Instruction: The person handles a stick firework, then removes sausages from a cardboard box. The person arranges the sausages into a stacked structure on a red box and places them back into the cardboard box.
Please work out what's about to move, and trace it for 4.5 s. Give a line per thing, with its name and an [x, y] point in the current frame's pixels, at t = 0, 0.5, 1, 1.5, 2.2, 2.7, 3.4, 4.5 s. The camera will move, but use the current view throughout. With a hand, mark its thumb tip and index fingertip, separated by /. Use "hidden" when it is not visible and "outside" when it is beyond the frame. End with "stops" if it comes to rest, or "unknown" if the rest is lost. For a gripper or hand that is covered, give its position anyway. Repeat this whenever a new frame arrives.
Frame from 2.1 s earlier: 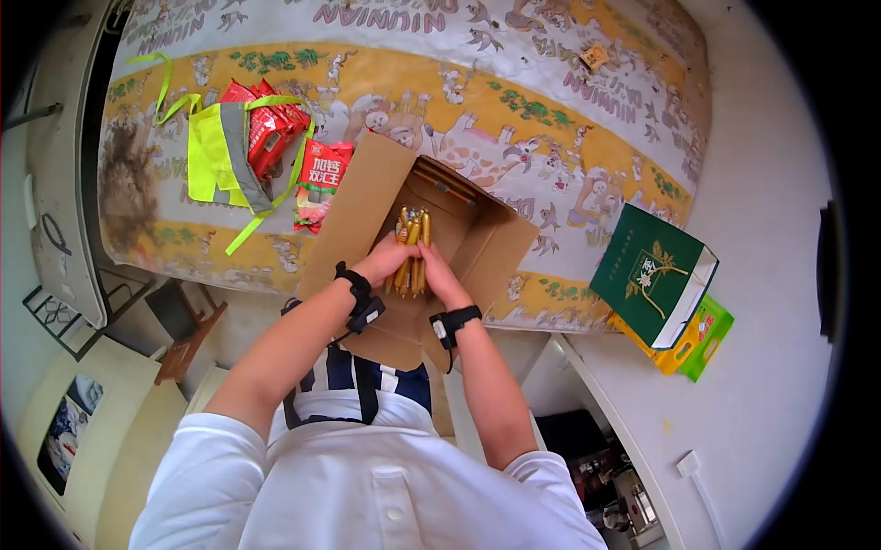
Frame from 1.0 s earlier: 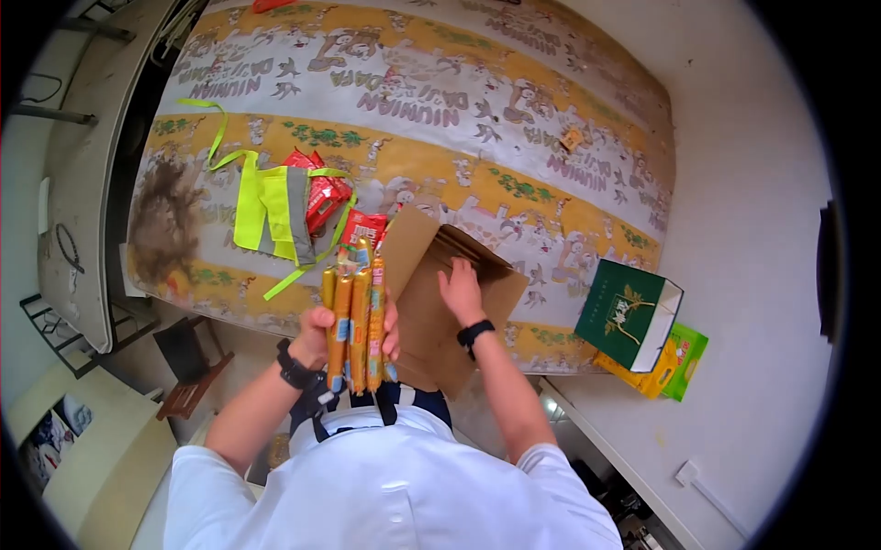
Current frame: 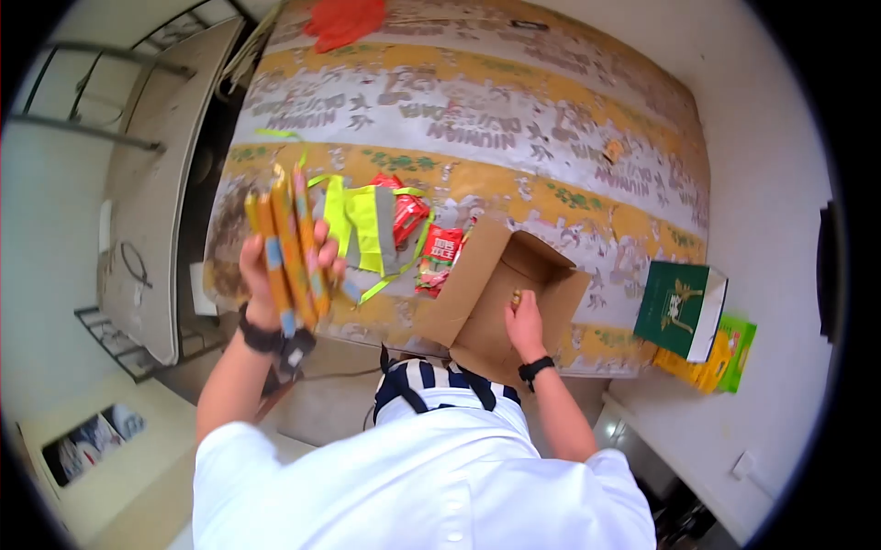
large bunch of golden sausages: [289, 250] [139, 245] [154, 319] [473, 349] [507, 376] [517, 389] [508, 389] [524, 393]
pair of golden sausages: [516, 300] [519, 298] [459, 326] [531, 360] hidden hidden hidden hidden
left hand: [246, 236]/[317, 219] [108, 259]/[131, 212] [121, 327]/[141, 281] [470, 335]/[514, 331] [524, 383]/[534, 371] [533, 409]/[546, 380] [518, 401]/[530, 378] [533, 415]/[550, 392]
right hand: [506, 306]/[516, 299] [504, 297]/[513, 297] [439, 287]/[435, 274] [576, 322]/[564, 309] [533, 362]/[544, 327] [528, 379]/[560, 332] [520, 403]/[552, 348] [514, 417]/[557, 363]

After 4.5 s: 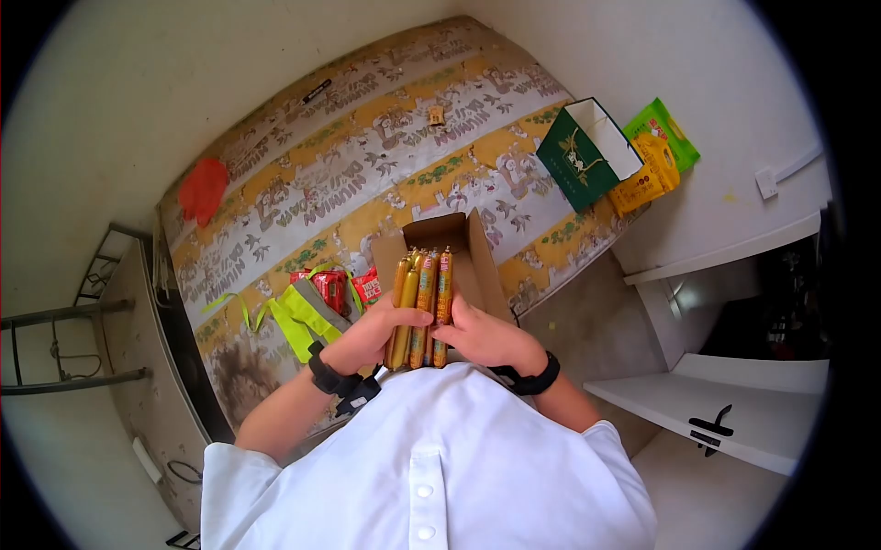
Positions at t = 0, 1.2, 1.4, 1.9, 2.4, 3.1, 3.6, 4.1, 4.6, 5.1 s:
large bunch of golden sausages: [420, 309] [418, 269] [416, 271] [413, 282] [387, 297] [371, 286] [325, 319] [310, 307] [353, 308] [351, 309]
pair of golden sausages: hidden hidden hidden hidden hidden [407, 253] [472, 291] hidden hidden hidden
left hand: [430, 315]/[441, 293] [417, 270]/[421, 252] [409, 274]/[419, 254] [409, 285]/[421, 268] [389, 300]/[395, 275] [354, 288]/[386, 259] [307, 326]/[333, 296] [289, 311]/[317, 285] [337, 309]/[361, 285] [342, 314]/[364, 279]
right hand: [433, 333]/[437, 273] [434, 264]/[430, 237] [436, 266]/[432, 240] [431, 284]/[437, 247] [398, 308]/[403, 262] [400, 260]/[400, 218] [465, 284]/[464, 280] [463, 274]/[459, 272] [418, 243]/[412, 227] [421, 261]/[409, 255]

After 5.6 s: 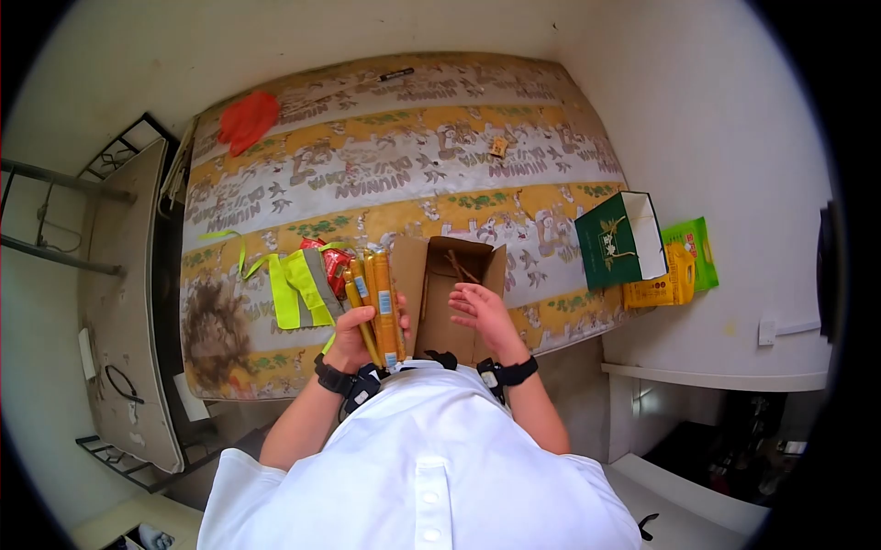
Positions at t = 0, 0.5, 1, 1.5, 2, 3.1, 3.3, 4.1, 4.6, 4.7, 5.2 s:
large bunch of golden sausages: [374, 308] [391, 309] [399, 316] [405, 318] [418, 313] [416, 312] [403, 305] [411, 293] [461, 289] stops
left hand: [363, 307]/[396, 291] [405, 316]/[407, 291] [412, 324]/[417, 302] [426, 327]/[427, 311] [446, 323]/[449, 308] [441, 321]/[448, 314] [418, 297]/[427, 295] [436, 294]/[430, 301] [433, 297]/[431, 303] [442, 311]/[439, 318] [434, 319]/[436, 321]
right hand: [466, 290]/[457, 287] [431, 311]/[430, 301] [420, 315]/[419, 309] [438, 312]/[436, 306] [454, 309]/[451, 298] [461, 300]/[460, 285] [464, 293]/[478, 274] [501, 288]/[486, 278] [469, 310]/[477, 298] [464, 321]/[470, 308] [616, 302]/[620, 299]

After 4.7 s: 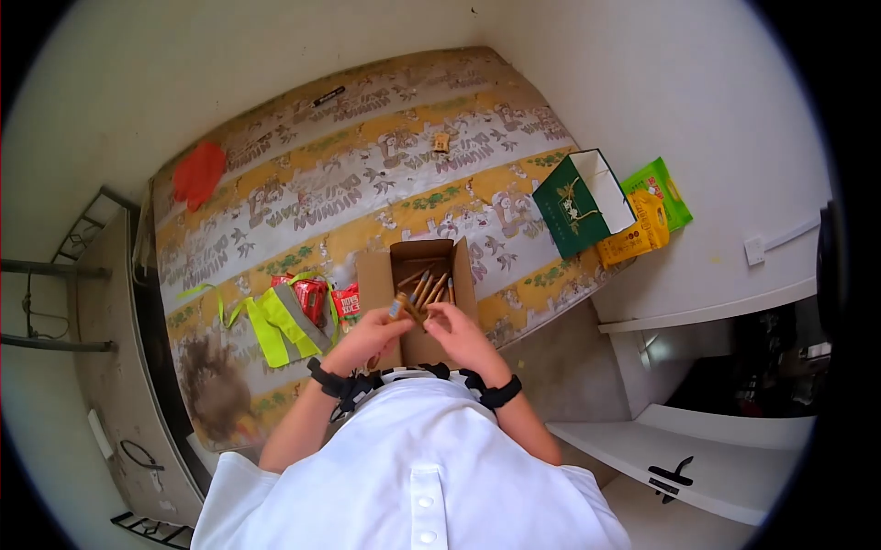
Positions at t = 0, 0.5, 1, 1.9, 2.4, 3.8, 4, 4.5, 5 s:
large bunch of golden sausages: [428, 287] [428, 287] [428, 287] [424, 286] [424, 289] [407, 258] [401, 264] [395, 296] [373, 297]
left hand: [404, 316]/[404, 322] [402, 324]/[406, 326] [388, 323]/[395, 331] [423, 314]/[398, 307] [423, 312]/[406, 311] [413, 289]/[412, 281] [406, 293]/[402, 286] [405, 330]/[398, 320] [389, 329]/[382, 318]
right hand: [431, 320]/[435, 306] [550, 266]/[557, 262] [443, 353]/[453, 354] [429, 298]/[449, 287] [420, 300]/[435, 297] [426, 284]/[423, 281] [429, 314]/[434, 323] [418, 284]/[420, 279] [420, 282]/[419, 279]

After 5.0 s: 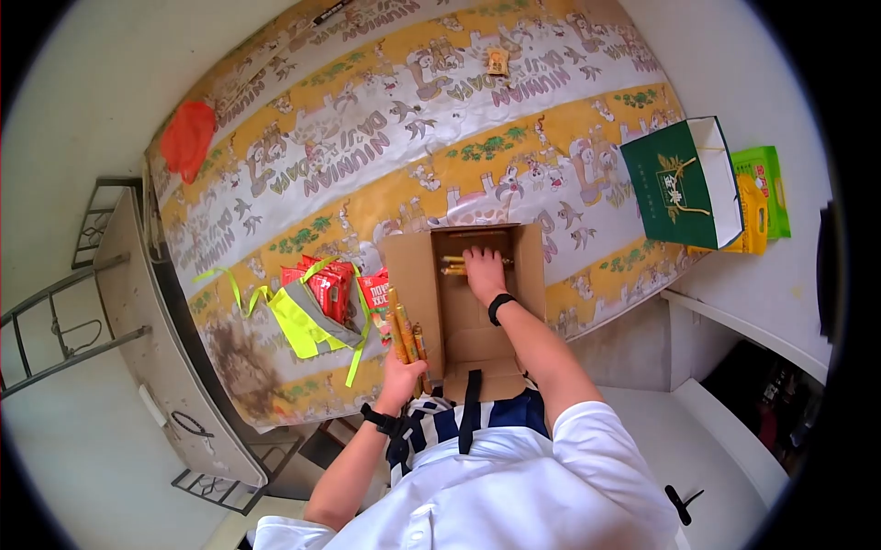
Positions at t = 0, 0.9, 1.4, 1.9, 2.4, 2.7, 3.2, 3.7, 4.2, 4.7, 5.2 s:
red cardboard box: [468, 305] [468, 305] [502, 220] [521, 274] [543, 280] [546, 280] [550, 271] [547, 265] [534, 264] [538, 257] [547, 250]
large bunch of golden sausages: [403, 337] [417, 332] [456, 245] [500, 397] [530, 278] [548, 268] [551, 273] [565, 252] [554, 257] [552, 258] [547, 221]
small bunch of golden sausages: [468, 264] [493, 278] [566, 216] [606, 297] [575, 287] [578, 285] [587, 278] [522, 200] [520, 210] [547, 191] [603, 214]
left hand: [427, 362]/[418, 344] [424, 339]/[420, 334] [435, 299]/[434, 271] [463, 392]/[473, 371] [504, 305]/[500, 273] [519, 296]/[511, 274] [516, 298]/[515, 272] [522, 288]/[521, 229] [514, 294]/[518, 242] [513, 295]/[517, 244] [520, 253]/[515, 206]
right hand: [471, 266]/[469, 259] [492, 291]/[499, 288] [591, 209]/[574, 207] [604, 300]/[604, 301] [580, 297]/[591, 289] [581, 297]/[594, 288] [589, 290]/[596, 277] [536, 215]/[538, 209] [533, 220]/[539, 221] [546, 196]/[547, 193] [599, 202]/[601, 201]

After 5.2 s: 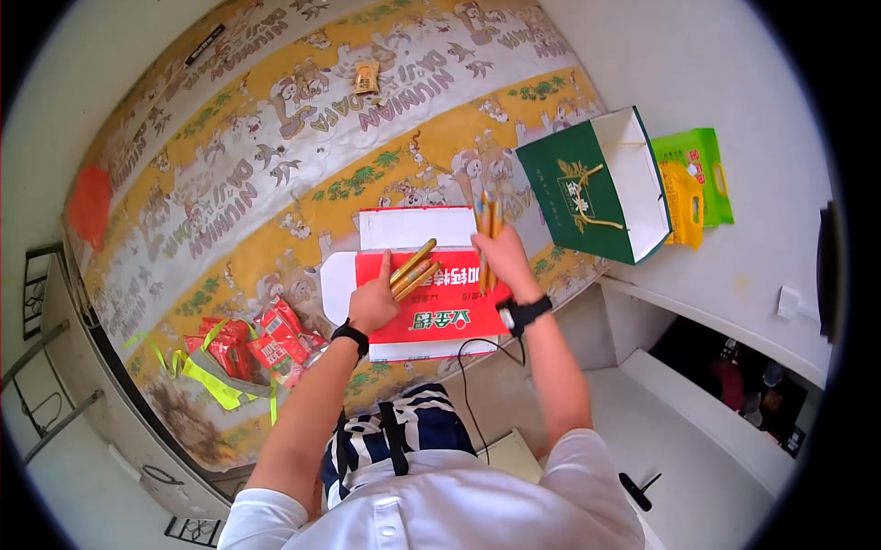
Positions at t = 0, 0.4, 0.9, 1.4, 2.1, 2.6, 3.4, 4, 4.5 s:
large bunch of golden sausages: [412, 271] [414, 270] [379, 309] [398, 314] [389, 295] [389, 291] [317, 297] [321, 319] [321, 319]
small bunch of golden sausages: [489, 241] [465, 289] [455, 292] [432, 320] [424, 301] [423, 299] [434, 292] [453, 280] [454, 297]
single golden sausage: hidden hidden [408, 304] [408, 304] [408, 304] [408, 304] [408, 304] [403, 288] [402, 287]
left hand: [394, 300]/[383, 250] [395, 300]/[387, 249] [390, 341]/[380, 316] [413, 339]/[403, 315] [400, 323]/[387, 297] [402, 322]/[391, 297] [326, 318]/[297, 302] [410, 314]/[398, 303] [408, 315]/[396, 303]
right hand: [475, 237]/[480, 232] [456, 287]/[467, 286] [444, 289]/[453, 288] [423, 321]/[428, 315] [413, 309]/[417, 291] [413, 307]/[420, 288] [423, 303]/[443, 286] [442, 293]/[462, 283] [443, 298]/[462, 292]

